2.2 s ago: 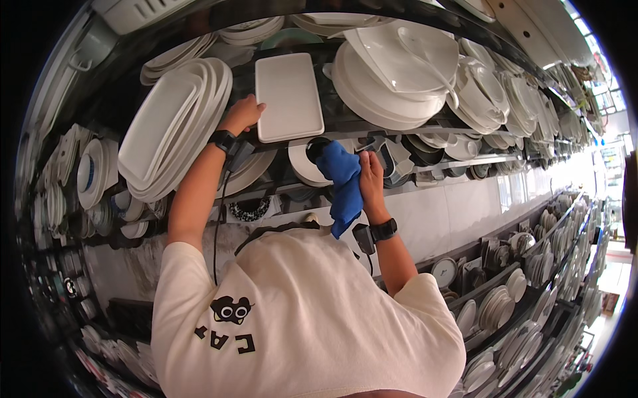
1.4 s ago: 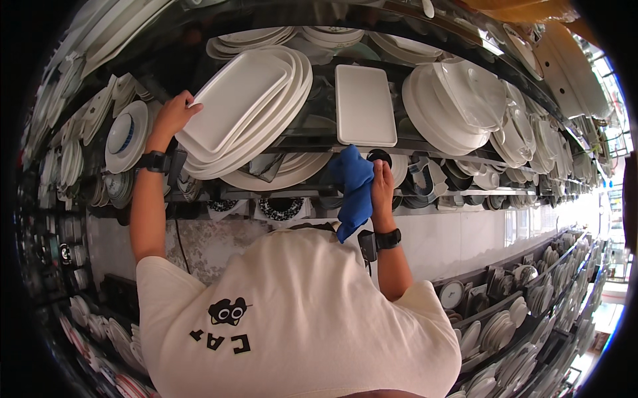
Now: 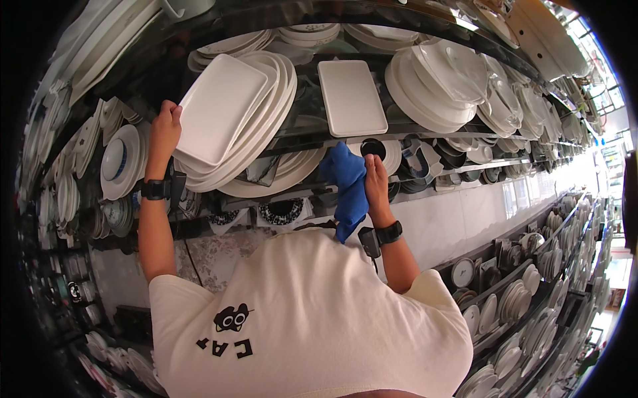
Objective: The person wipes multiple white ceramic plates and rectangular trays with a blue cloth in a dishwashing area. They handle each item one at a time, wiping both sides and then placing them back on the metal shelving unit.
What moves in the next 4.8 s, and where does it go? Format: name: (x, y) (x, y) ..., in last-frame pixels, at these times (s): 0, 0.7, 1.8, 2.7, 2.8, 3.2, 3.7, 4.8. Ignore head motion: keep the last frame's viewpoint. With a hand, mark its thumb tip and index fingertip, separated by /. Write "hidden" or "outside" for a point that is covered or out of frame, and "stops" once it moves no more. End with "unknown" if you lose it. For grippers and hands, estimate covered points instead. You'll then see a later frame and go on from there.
blue cloth: (347, 187) (322, 149) (356, 108) (362, 138) (352, 161) (379, 157) (360, 141) (403, 136)
white rectangular tray: (218, 108) (274, 120) (314, 161) (307, 161) (313, 151) (316, 154) (318, 163) (333, 151)
left hand: (179, 106)/(174, 109) (223, 128)/(221, 133) (306, 114)/(313, 127) (312, 131)/(317, 126) (297, 126)/(311, 120) (292, 174)/(300, 130) (327, 171)/(328, 148) (315, 154)/(314, 150)
right hand: (370, 155)/(363, 166) (349, 109)/(324, 107) (345, 128)/(371, 87) (348, 153)/(371, 122) (334, 170)/(348, 143) (368, 170)/(376, 147) (378, 155)/(376, 135) (389, 133)/(404, 108)

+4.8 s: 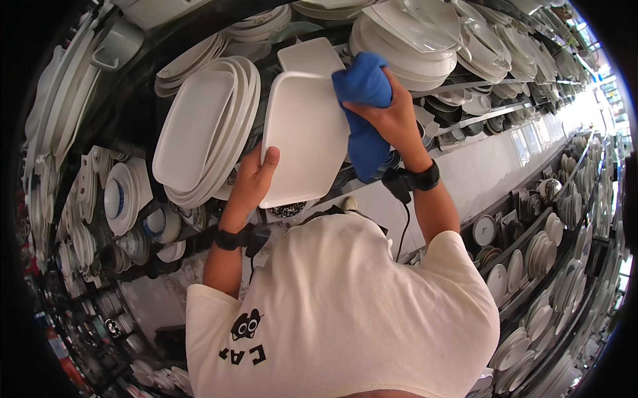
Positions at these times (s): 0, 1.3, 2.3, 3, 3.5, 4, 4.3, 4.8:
blue cloth: (365, 104) (345, 148) (227, 168) (227, 167) (255, 168) (368, 157) (399, 161) (412, 162)
white rectangular tray: (303, 137) (275, 121) (183, 137) (188, 132) stops
white rectangular tray: (311, 58) (311, 58) (311, 58) (311, 58) (311, 58) (311, 58) (311, 58) (372, 63)
left hand: (277, 148)/(282, 142) (239, 120)/(255, 124) (168, 124)/(164, 131) (171, 117)/(166, 124) (173, 121)/(166, 128) (239, 113)/(233, 117) (293, 97)/(283, 105) (287, 96)/(283, 103)
right hand: (347, 106)/(359, 74) (333, 133)/(328, 105) (190, 145)/(206, 139) (192, 143)/(208, 144) (225, 147)/(235, 134) (362, 127)/(359, 120) (401, 132)/(396, 126) (415, 137)/(409, 130)

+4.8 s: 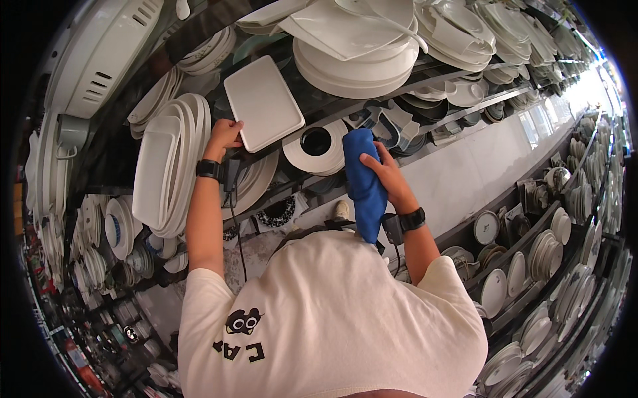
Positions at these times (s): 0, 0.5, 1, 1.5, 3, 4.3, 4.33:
blue cloth: (365, 182) (371, 183) (373, 185) (359, 183) (235, 202) (205, 150) (203, 149)
white rectangular tray: (263, 102) (267, 102) (264, 103) (256, 121) (211, 242) (157, 197) (156, 196)
left hand: (242, 122)/(241, 129) (246, 122)/(249, 126) (245, 107)/(253, 110) (237, 127)/(240, 122) (203, 259)/(199, 238) (139, 223)/(160, 232) (138, 221)/(159, 231)
right hand: (363, 155)/(364, 144) (371, 156)/(369, 147) (374, 156)/(369, 150) (365, 152)/(357, 147) (251, 225)/(230, 195) (183, 144)/(194, 137) (181, 142)/(192, 135)

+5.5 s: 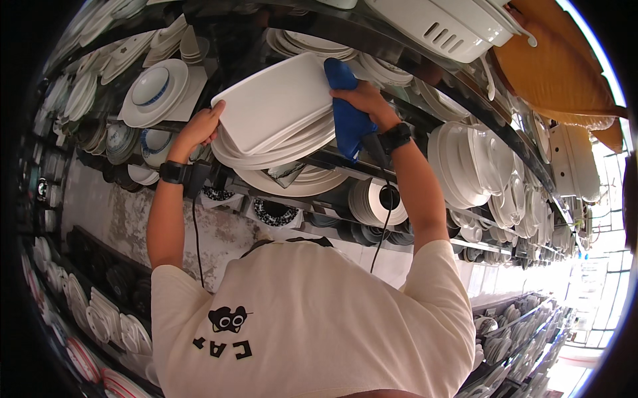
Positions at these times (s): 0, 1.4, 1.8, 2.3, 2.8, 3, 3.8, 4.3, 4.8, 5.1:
blue cloth: (348, 111) (392, 164) (392, 144) (398, 105) (375, 129) (372, 150) (413, 266) (426, 261) (432, 248) (433, 243)
round white plate with black center: (388, 199) (388, 199) (388, 199) (388, 199) (388, 199) (388, 199) (388, 199) (391, 200) (394, 202) (399, 205)
left hand: (224, 100)/(214, 131) (199, 115)/(208, 140) (190, 158)/(200, 179) (215, 204)/(218, 217) (281, 207)/(277, 217) (300, 202)/(293, 212) (365, 195)/(357, 198) (362, 194)/(356, 193) (362, 195)/(360, 192) (363, 201)/(363, 196)
right hand: (334, 94)/(346, 94) (387, 167)/(413, 150) (380, 146)/(403, 132) (377, 108)/(401, 99) (365, 150)/(374, 131) (369, 177)/(372, 157) (408, 279)/(421, 266) (422, 272)/(433, 258) (430, 259)/(439, 244) (432, 254)/(441, 238)

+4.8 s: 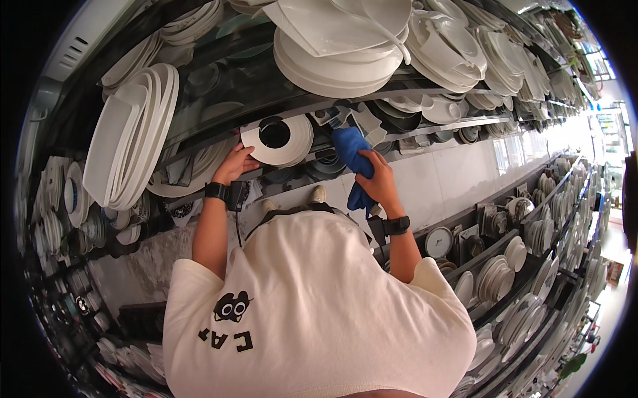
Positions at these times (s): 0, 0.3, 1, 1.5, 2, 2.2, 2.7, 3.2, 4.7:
blue cloth: (355, 161) (354, 155) (299, 137) (243, 134) (219, 99) (202, 114) (208, 155) (185, 149) (209, 107)
round white plate with black center: (274, 136) (273, 139) (221, 207) (196, 174) (190, 160) (185, 157) (185, 163) (196, 155) (174, 167)
left hand: (253, 146)/(255, 143) (251, 153)/(254, 147) (189, 221)/(196, 207) (178, 194)/(173, 171) (157, 170)/(184, 149) (156, 163)/(178, 141) (150, 163)/(180, 142) (154, 151)/(185, 132) (142, 190)/(159, 145)
right hand: (360, 176)/(362, 152) (359, 168)/(362, 143) (310, 144)/(306, 115) (237, 148)/(236, 118) (218, 122)/(226, 82) (203, 121)/(204, 92) (222, 181)/(208, 161) (190, 167)/(181, 143) (216, 126)/(197, 81)

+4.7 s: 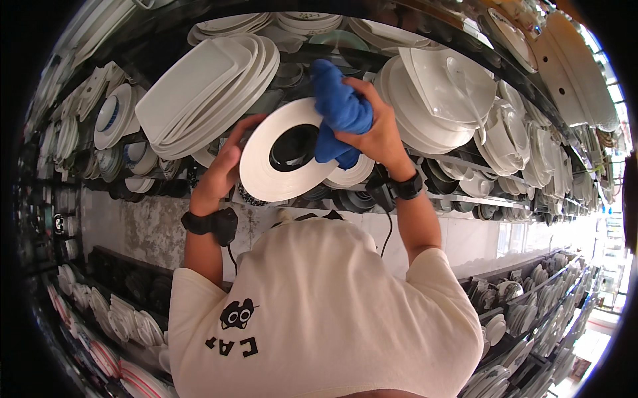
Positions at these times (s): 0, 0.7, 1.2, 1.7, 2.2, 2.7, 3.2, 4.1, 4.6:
blue cloth: (339, 111) (330, 143) (348, 123) (341, 143) (367, 181) (375, 186) (371, 187) (395, 196) (398, 204)
round white plate with black center: (294, 148) (270, 117) (295, 148) (297, 116) (310, 90) stops
left hand: (245, 151)/(265, 116) (237, 140)/(235, 119) (261, 150)/(261, 147) (263, 124)/(264, 119) (288, 98)/(295, 98) (294, 94)/(301, 97) (302, 102)/(309, 114) (315, 156)/(309, 162) (318, 159)/(317, 162)
right hand: (335, 131)/(340, 83) (323, 141)/(339, 102) (343, 136)/(352, 91) (331, 149)/(361, 115) (360, 187)/(379, 151) (367, 191)/(385, 160) (364, 191)/(383, 162) (388, 196)/(410, 173) (391, 204)/(413, 183)

